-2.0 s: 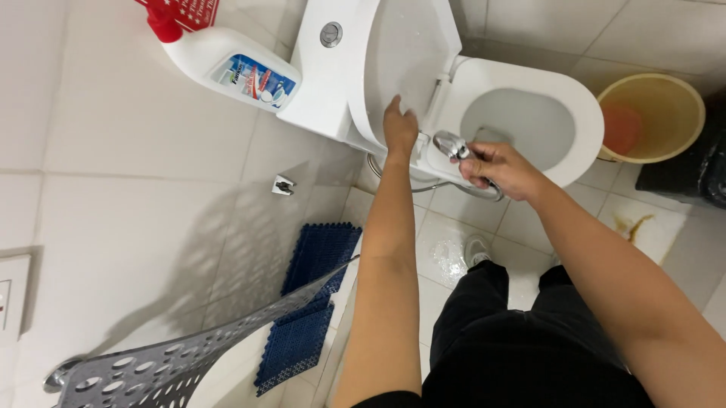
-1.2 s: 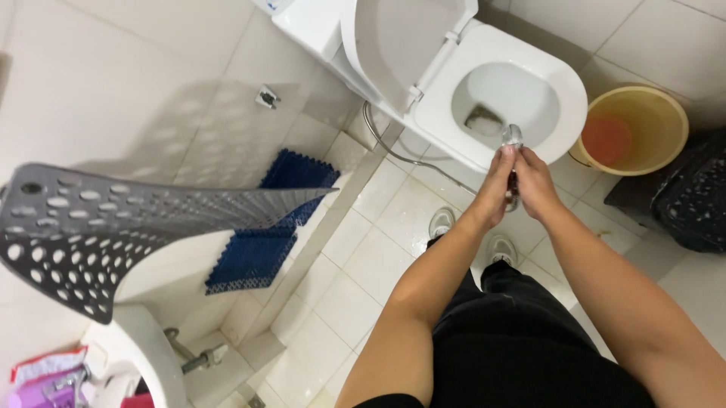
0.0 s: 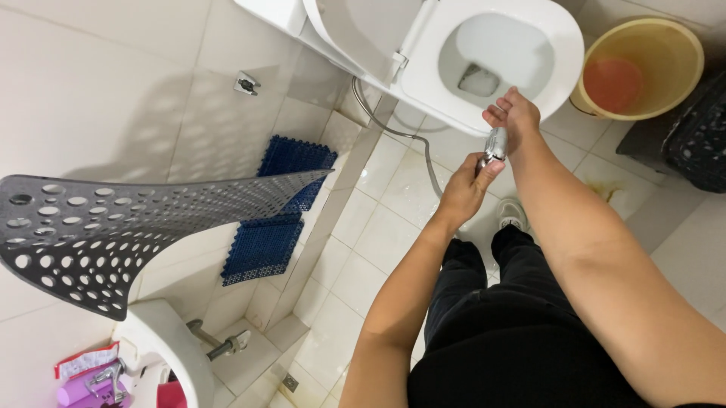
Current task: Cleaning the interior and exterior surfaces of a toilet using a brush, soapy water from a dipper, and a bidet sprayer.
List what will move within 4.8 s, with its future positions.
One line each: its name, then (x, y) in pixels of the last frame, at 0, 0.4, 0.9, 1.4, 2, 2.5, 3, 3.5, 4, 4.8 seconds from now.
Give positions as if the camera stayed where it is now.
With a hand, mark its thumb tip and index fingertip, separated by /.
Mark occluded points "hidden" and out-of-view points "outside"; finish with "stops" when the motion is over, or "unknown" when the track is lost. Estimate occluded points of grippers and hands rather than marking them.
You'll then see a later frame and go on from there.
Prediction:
chrome bidet sprayer: (492, 151) (517, 161) (539, 169) (499, 135) (552, 121) (553, 113) (530, 97) (577, 153) (582, 178) (566, 159)
white toilet seat: (495, 57) (495, 57) (495, 57) (495, 57) (495, 57) (495, 57) (495, 57) (495, 57) (507, 34) outside
left hand: (498, 160)/(489, 158) (523, 178)/(517, 167) (540, 189)/(534, 175) (510, 145)/(502, 139) (513, 173)/(502, 154) (442, 209)/(438, 202) (449, 204)/(446, 198) (489, 177)/(483, 170) (536, 115)/(548, 88) (504, 29)/outside
right hand: (513, 87)/(504, 93) (525, 93)/(518, 99) (558, 91)/(553, 92) (537, 108)/(512, 114) (557, 112)/(541, 124) (559, 92)/(544, 116) (550, 79)/(522, 103) (579, 156)/(571, 162) (580, 194)/(578, 183) (565, 169)/(559, 164)

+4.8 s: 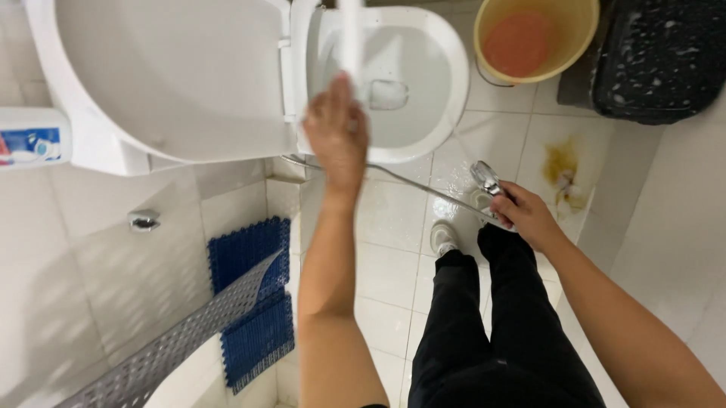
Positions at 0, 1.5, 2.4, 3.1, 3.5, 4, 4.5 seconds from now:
chrome bidet sprayer: (491, 185) (357, 242) (359, 236) (382, 243) (383, 240) (388, 215) (376, 258)
white toilet seat: (345, 62) (162, 138) (191, 155) stops
left hand: (354, 104)/(343, 73) (161, 161)/(129, 131) (267, 192)/(230, 174) (358, 257)/(328, 238) (357, 261)/(326, 245) (355, 264)/(324, 249) (353, 266)/(321, 249)
right hand: (494, 199)/(488, 190) (363, 261)/(361, 234) (363, 261)/(363, 231) (385, 268)/(384, 239) (389, 268)/(386, 230) (393, 241)/(393, 213) (384, 281)/(383, 252)

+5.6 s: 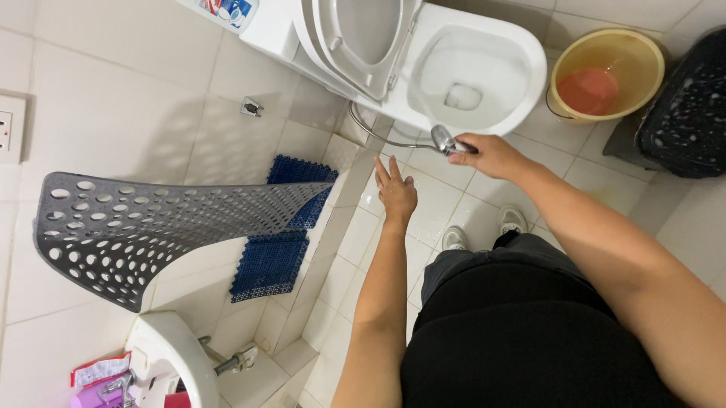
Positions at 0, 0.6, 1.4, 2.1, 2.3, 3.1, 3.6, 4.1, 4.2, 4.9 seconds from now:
chrome bidet sprayer: (450, 143) (464, 113) (519, 150) (447, 175) (452, 149) (519, 65) (457, 51) (436, 36) (436, 33) (444, 31)
left hand: (409, 181)/(392, 157) (409, 181)/(391, 158) (418, 185)/(403, 160) (412, 185)/(398, 160) (422, 157)/(410, 141) (317, 36)/(313, 26) outside outside stops
right hand: (448, 162)/(453, 149) (463, 127)/(462, 119) (503, 159)/(512, 157) (440, 189)/(449, 176) (438, 169)/(450, 157) (505, 75)/(517, 74) (442, 54)/(454, 60) (421, 36)/(433, 47) (421, 33)/(432, 43) (427, 30)/(437, 42)

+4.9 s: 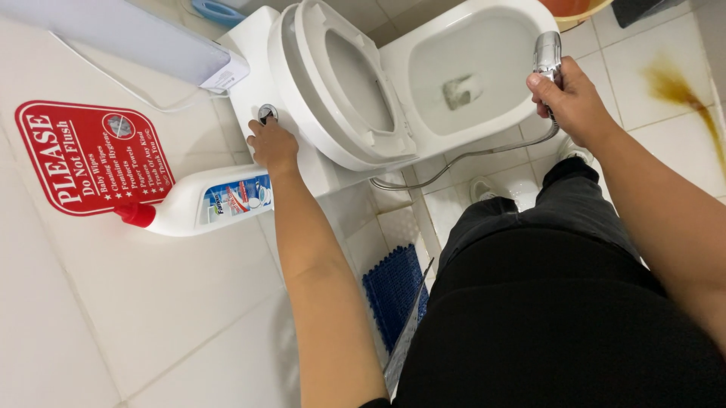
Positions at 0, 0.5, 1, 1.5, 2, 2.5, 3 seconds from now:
chrome bidet sprayer: (549, 66) (558, 60) (541, 78) (544, 91) (597, 48) (686, 3) (667, 48)
left hand: (281, 136)/(274, 123) (281, 133)/(268, 119) (381, 88)/(369, 65) (425, 120)/(424, 114) (500, 79)/(499, 69) (633, 21)/(637, 21) (659, 77)/(644, 71)
right hand: (531, 78)/(538, 79) (546, 67)/(545, 74) (525, 90)/(526, 92) (525, 111)/(534, 112) (577, 79)/(581, 81) (671, 38)/(655, 29) (668, 59)/(651, 63)

